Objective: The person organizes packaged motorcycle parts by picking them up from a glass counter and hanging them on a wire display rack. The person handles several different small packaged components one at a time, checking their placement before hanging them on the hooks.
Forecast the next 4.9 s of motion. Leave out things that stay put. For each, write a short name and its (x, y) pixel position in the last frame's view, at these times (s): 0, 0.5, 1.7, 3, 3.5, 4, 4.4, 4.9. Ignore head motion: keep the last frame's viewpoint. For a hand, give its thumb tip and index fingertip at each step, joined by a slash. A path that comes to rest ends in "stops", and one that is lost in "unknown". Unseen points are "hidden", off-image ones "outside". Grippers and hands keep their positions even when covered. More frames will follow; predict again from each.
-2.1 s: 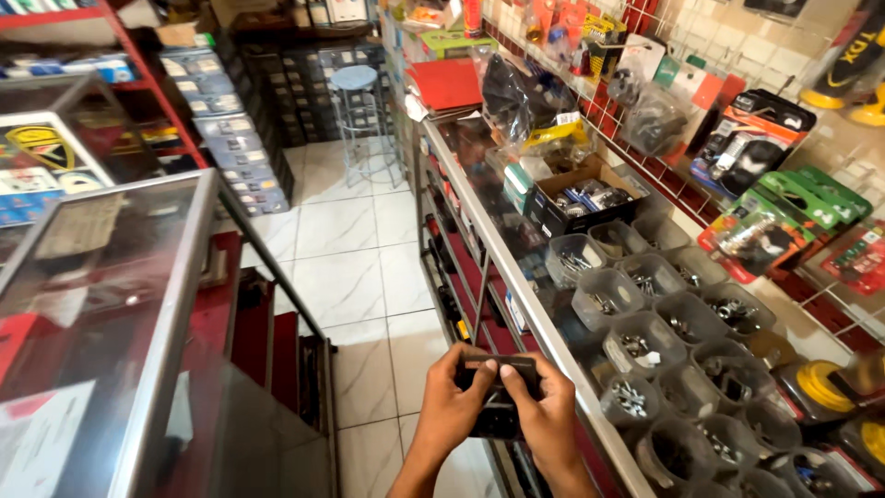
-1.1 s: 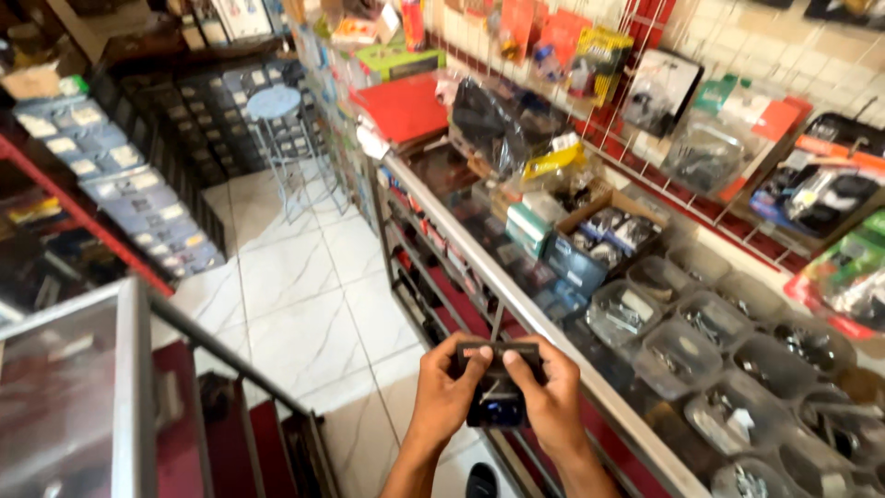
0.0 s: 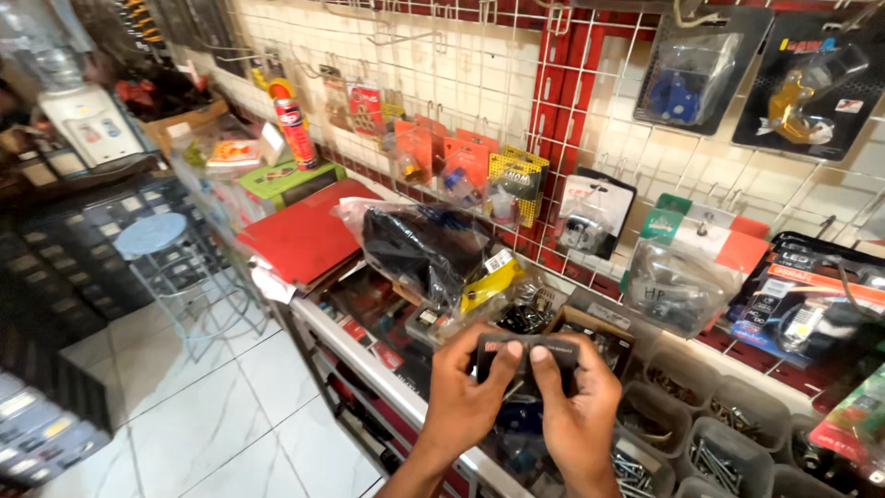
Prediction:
black MSX blister pack with blue part: (524, 389) (485, 276) (505, 165) (533, 171) (537, 172) (541, 153) (563, 228) (576, 341)
black MSX blister pack with blue part: (691, 76) (691, 76) (691, 76) (691, 78) (698, 82) (689, 79) (682, 78) (668, 114)
left hand: (515, 345)/(512, 352) (490, 246)/(491, 248) (537, 142)/(535, 157) (559, 145)/(560, 158) (561, 145)/(558, 160) (569, 132)/(568, 141) (582, 199)/(578, 210) (580, 316)/(579, 315)
right hand: (539, 352)/(538, 349) (523, 259)/(524, 256) (658, 92)/(703, 76) (664, 80)/(695, 56) (671, 89)/(703, 58) (672, 91)/(702, 58) (671, 74)/(706, 36) (657, 93)/(681, 63)

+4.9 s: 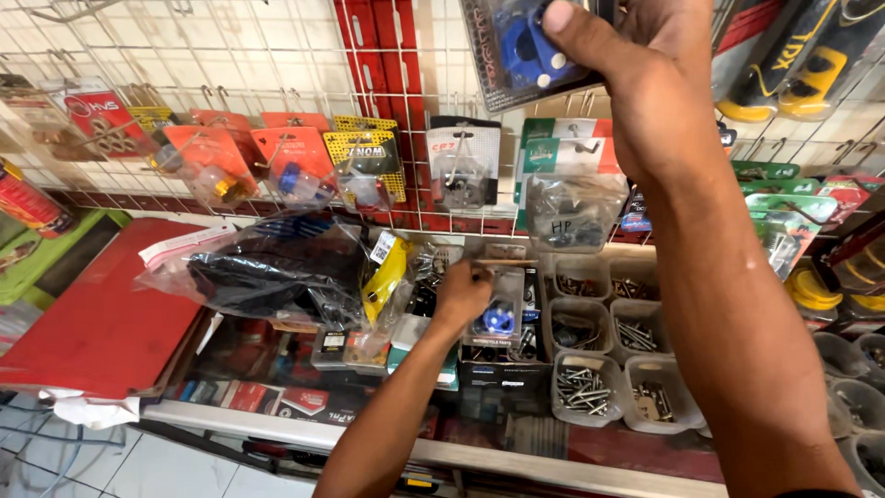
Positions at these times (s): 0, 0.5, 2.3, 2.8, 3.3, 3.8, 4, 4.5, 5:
black MSX blister pack with blue part: (498, 302) (510, 311) (491, 321) stops
black MSX blister pack with blue part: (532, 35) (537, 21) outside (746, 16) outside outside outside outside outside
right hand: (547, 15)/outside (554, 13)/outside outside outside outside outside outside outside outside

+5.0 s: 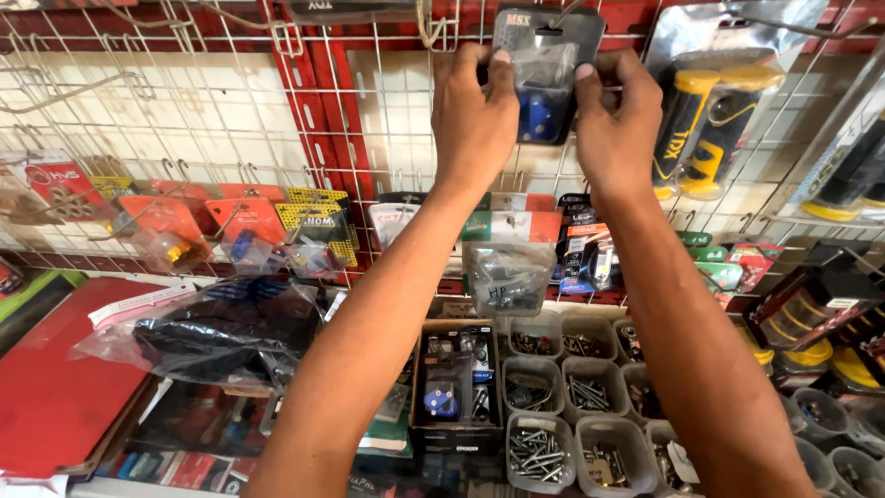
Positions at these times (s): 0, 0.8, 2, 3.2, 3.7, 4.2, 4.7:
black MSX blister pack with blue part: (545, 77) (546, 89) (529, 101) stops
left hand: (504, 53)/(492, 57) (503, 70)/(489, 75) (380, 199)/(387, 187) (383, 186)/(393, 178) (394, 184)/(400, 173) (387, 176)/(394, 167) (383, 200)/(388, 193)
right hand: (584, 68)/(582, 78) (588, 81)/(591, 88) (408, 291)/(417, 249) (390, 272)/(405, 213) stops

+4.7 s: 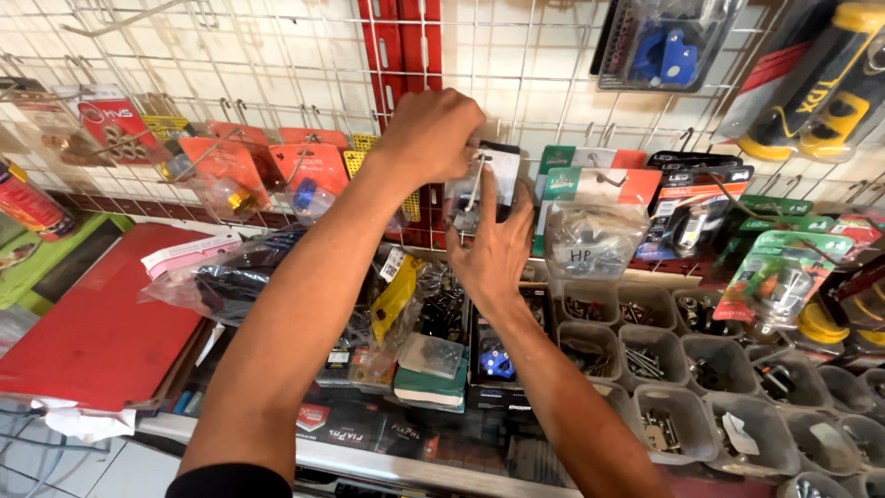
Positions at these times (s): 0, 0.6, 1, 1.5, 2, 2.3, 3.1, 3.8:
black MSX blister pack with blue part: (496, 351) (496, 351) (500, 343) (505, 339) (518, 355) (555, 342) outside outside
left hand: (459, 152)/(465, 143) (460, 140)/(463, 121) (477, 289)/(481, 275) (498, 343)/(486, 316) (506, 327)/(498, 306) (566, 309)/(565, 292) outside outside
right hand: (455, 231)/(490, 168) (470, 259)/(505, 206) (503, 327)/(532, 305) (503, 356)/(535, 313) (519, 378)/(564, 317) (566, 363)/(623, 286) outside outside

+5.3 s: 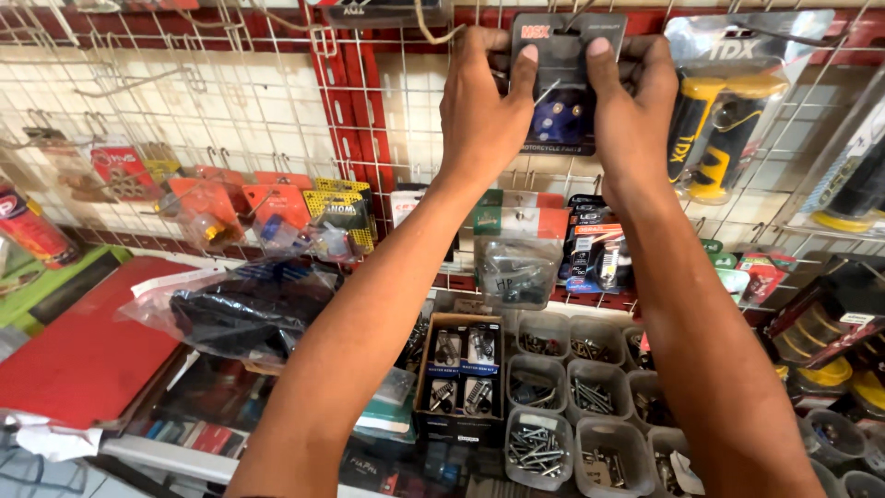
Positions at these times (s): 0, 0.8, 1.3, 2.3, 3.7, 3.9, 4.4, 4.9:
left hand: (531, 52)/(504, 43) (466, 287)/(455, 255) outside unknown
right hand: (598, 44)/(604, 52) (514, 300)/(513, 261) outside/(394, 460) unknown

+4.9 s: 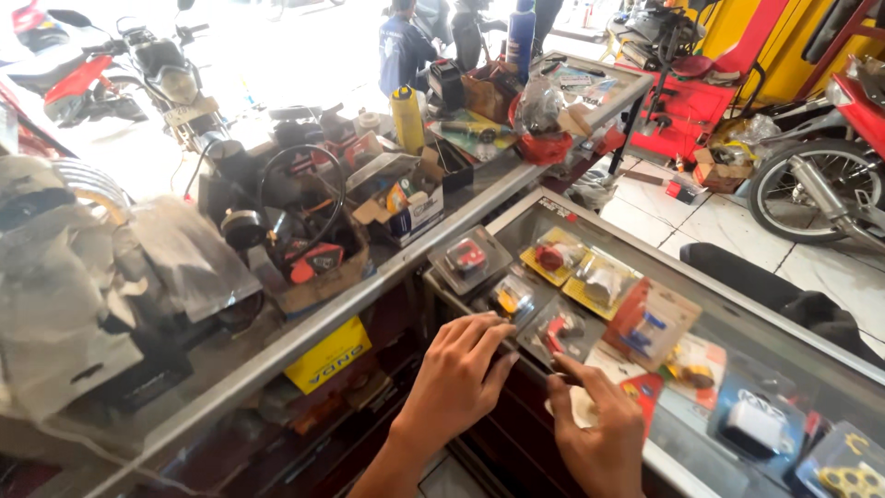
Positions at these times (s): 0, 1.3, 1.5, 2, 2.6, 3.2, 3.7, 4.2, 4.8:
yellow Panom blister pack with red bulb: (553, 256) (526, 264) (524, 264) (524, 258) (550, 220) (599, 278) (627, 444) outside outside
left hand: (512, 359)/(510, 329) (547, 264)/(529, 255) (545, 262)/(515, 259) (541, 255)/(513, 256) (558, 215)/(551, 219) (602, 272)/(584, 259) (637, 428)/(640, 389) outside outside
right hand: (553, 380)/(560, 356) (537, 286)/(565, 241) (545, 291)/(563, 251) (544, 293)/(567, 254) (537, 267)/(580, 239) (573, 306)/(616, 283) (590, 468)/(658, 458) outside outside

